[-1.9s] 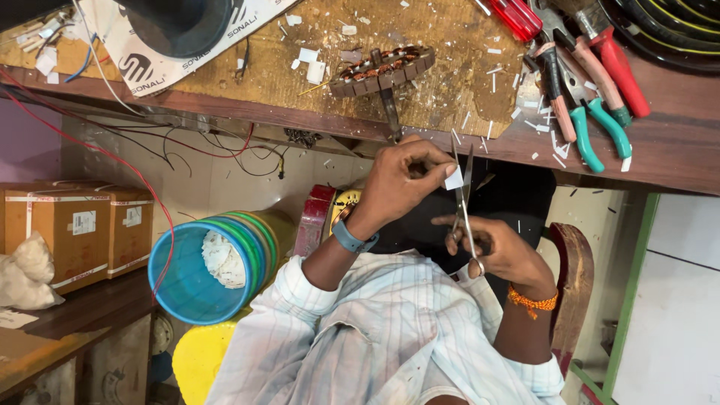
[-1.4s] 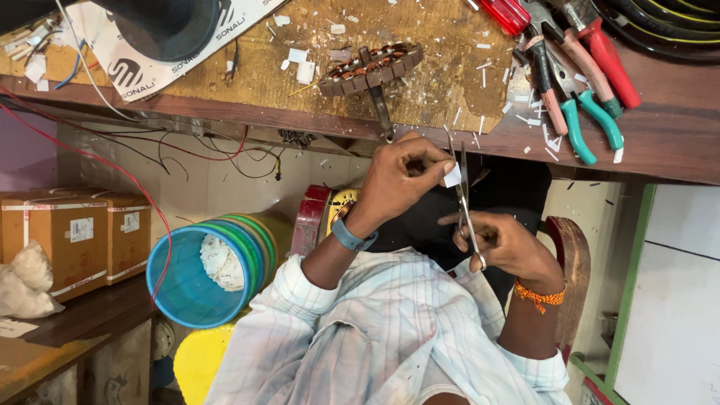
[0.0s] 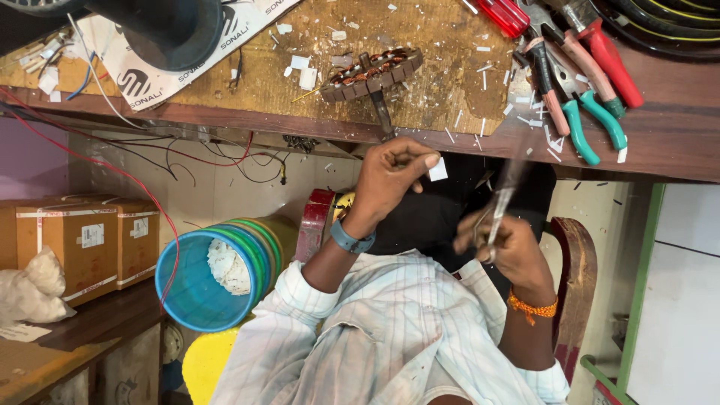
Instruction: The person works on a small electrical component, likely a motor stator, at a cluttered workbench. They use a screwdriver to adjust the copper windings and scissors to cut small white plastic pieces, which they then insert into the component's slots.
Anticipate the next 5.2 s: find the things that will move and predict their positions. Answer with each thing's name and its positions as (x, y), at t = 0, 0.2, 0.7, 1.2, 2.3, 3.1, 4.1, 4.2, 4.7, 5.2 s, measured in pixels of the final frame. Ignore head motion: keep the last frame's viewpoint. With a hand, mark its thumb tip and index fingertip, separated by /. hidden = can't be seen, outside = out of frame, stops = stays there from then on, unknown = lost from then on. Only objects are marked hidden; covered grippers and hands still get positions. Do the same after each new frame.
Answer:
steel scissors: (505, 194) (584, 191) (562, 239) (556, 192) (458, 199) (457, 197) (586, 186) (594, 185) (620, 194) (459, 199)
small white plastic piece: (436, 169) (456, 175) (481, 185) (493, 197) (455, 162) (447, 160) (477, 188) (483, 187) (489, 190) (453, 152)
left hand: (433, 160)/(435, 159) (447, 164)/(449, 161) (472, 179)/(476, 177) (492, 208)/(500, 190) (451, 154)/(450, 155) (442, 152)/(441, 154) (469, 187)/(472, 177) (472, 188)/(478, 178) (476, 185)/(479, 176) (444, 147)/(445, 146)
right hand: (467, 251)/(465, 224) (481, 204)/(492, 182) (477, 191)/(502, 186) (497, 204)/(508, 189) (445, 250)/(429, 223) (462, 255)/(445, 232) (486, 192)/(505, 179) (489, 190)/(509, 180) (498, 193)/(519, 183) (445, 267)/(433, 221)

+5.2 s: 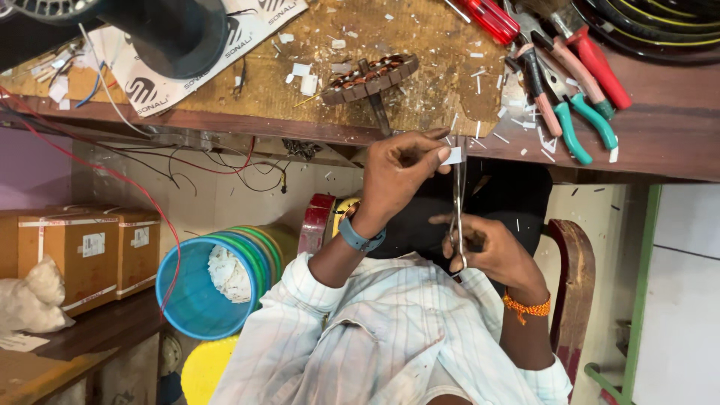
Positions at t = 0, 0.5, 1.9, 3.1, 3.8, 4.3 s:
steel scissors: (459, 202) (445, 202) (480, 87) (516, 124) (462, 201) (459, 204)
small white plastic piece: (452, 156) (436, 156) (424, 158) (431, 161) (450, 167) (449, 167)
left hand: (444, 151)/(444, 151) (429, 151)/(431, 150) (416, 162)/(418, 154) (430, 165)/(437, 152) (441, 166)/(446, 163) (443, 164)/(446, 165)
right hand: (447, 271)/(434, 226) (438, 268)/(433, 240) (459, 154)/(455, 136) (518, 171)/(535, 134) (451, 267)/(440, 223) (450, 268)/(440, 233)

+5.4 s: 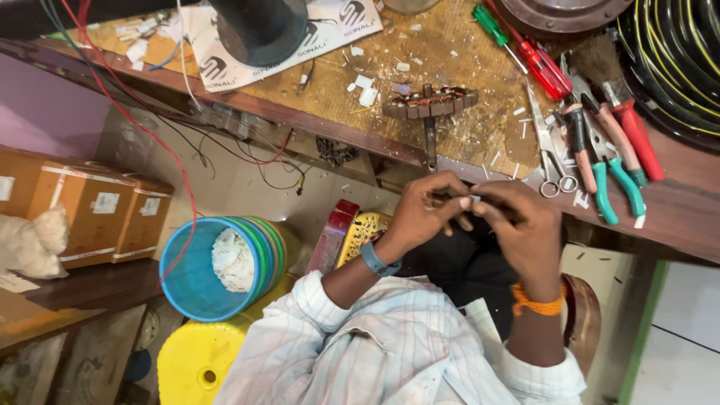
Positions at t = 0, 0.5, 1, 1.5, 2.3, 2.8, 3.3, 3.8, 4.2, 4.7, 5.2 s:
small white plastic piece: (475, 199) (480, 211) (483, 206) (505, 207) (497, 224) (506, 229) (499, 220) (496, 246) (495, 238) (564, 230) (496, 149)
copper-wound motor stator with shaft: (430, 104) (430, 104) (430, 104) (430, 104) (430, 104) (430, 104) (430, 104) (430, 104) (430, 104) (430, 104) (438, 118)
left hand: (466, 200)/(467, 199) (474, 209)/(478, 205) (475, 204)/(478, 203) (498, 212)/(499, 202) (493, 224)/(494, 220) (501, 233)/(492, 228) (488, 219)/(489, 211) (495, 256)/(505, 241) (493, 241)/(493, 238) (421, 155)/(425, 106) (431, 129)/(441, 97)
right hand: (489, 204)/(493, 187) (486, 211)/(494, 209) (492, 205)/(498, 201) (512, 206)/(509, 204) (504, 223)/(514, 223) (506, 229)/(511, 222) (494, 221)/(504, 213) (504, 241)/(505, 238) (494, 236)/(495, 238) (556, 236)/(559, 230) (500, 152)/(514, 146)

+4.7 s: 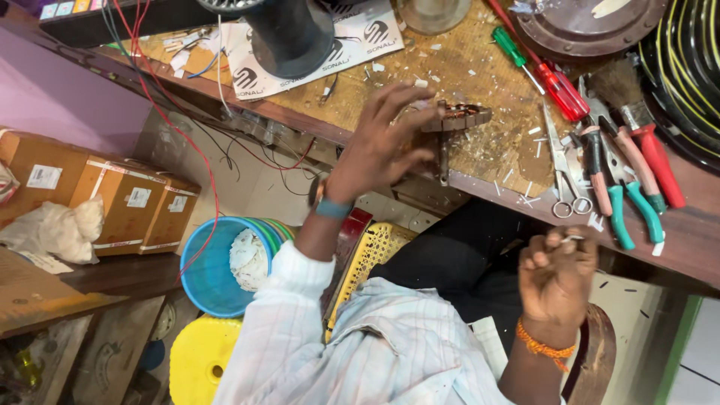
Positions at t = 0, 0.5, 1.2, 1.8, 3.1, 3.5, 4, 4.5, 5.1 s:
small white plastic piece: (574, 237) (508, 154) (484, 127) (472, 133) (471, 131) (460, 150) (448, 158) (451, 164) hidden
copper-wound motor stator with shaft: (447, 117) (453, 124) (458, 126) (457, 129) (458, 129) (450, 142) (439, 150) (444, 155) (450, 162)
left hand: (436, 158)/(440, 111) (446, 134)/(457, 104) (461, 141)/(475, 103) (464, 139)/(468, 114) (465, 143)/(463, 120) (452, 156)/(474, 119) (450, 162)/(432, 135) (451, 167)/(437, 145) (453, 183)/(440, 153)
right hand: (565, 243)/(569, 237) (512, 157)/(526, 152) (492, 133)/(494, 125) (484, 136)/(487, 127) (477, 139)/(473, 129) (464, 151)/(491, 121) (456, 165)/(461, 133) (461, 161)/(465, 145) (468, 173)/(476, 156)

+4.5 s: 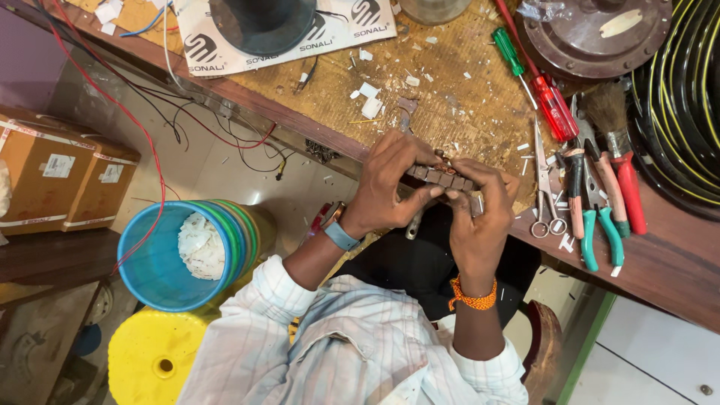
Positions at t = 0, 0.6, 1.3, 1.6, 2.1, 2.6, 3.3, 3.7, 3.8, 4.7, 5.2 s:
copper-wound motor stator with shaft: (433, 177) (438, 184) (438, 174) (431, 192) (433, 194) (435, 190) (440, 182) (454, 177) (449, 173) (450, 144) (447, 147)
green-handled screwdriver: (514, 65) (514, 65) (514, 65) (514, 65) (514, 65) (514, 65) (514, 65) (514, 65) (514, 65) (612, 138) (558, 194)
left hand: (439, 191)/(427, 165) (439, 206)/(430, 175) (430, 192)/(438, 156) (424, 222)/(441, 164) (427, 194)/(444, 188) (432, 191)/(447, 194) (407, 156)/(411, 129) (425, 186)/(452, 170) (437, 180)/(459, 165) (446, 172)/(447, 135) (441, 174)/(442, 148)
right hand: (449, 185)/(457, 169) (457, 200)/(466, 180) (456, 179)/(463, 159) (453, 193)/(453, 172) (454, 203)/(461, 190) (454, 211)/(458, 189) (475, 195)/(471, 178) (506, 187)/(496, 160) (531, 131)/(521, 119) (597, 138)/(614, 129) (556, 185)/(626, 183)

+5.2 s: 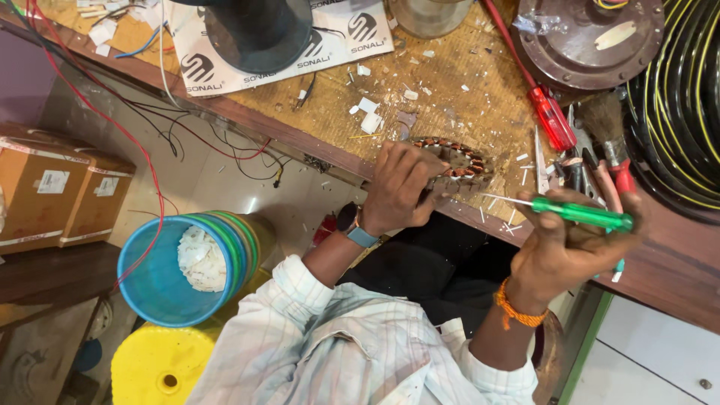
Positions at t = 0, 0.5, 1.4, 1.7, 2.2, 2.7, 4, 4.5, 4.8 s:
green-handled screwdriver: (557, 209) (527, 212) (489, 188) (529, 247) (481, 214) (492, 218) (513, 155) (520, 189) (542, 196)
left hand: (440, 188)/(442, 164) (437, 195)/(448, 166) (425, 188)/(459, 168) (435, 198)/(448, 156) (430, 192)/(445, 168) (444, 196)/(466, 169) (462, 180)/(482, 137) (465, 185)/(471, 154) (464, 180)/(464, 151)
right hand: (555, 202)/(623, 199) (514, 208)/(575, 219) (476, 200)/(497, 187) (526, 248)/(545, 245) (468, 217)/(483, 210) (489, 221)/(495, 207) (495, 158)/(500, 155) (513, 195)/(511, 178) (543, 209)/(537, 186)

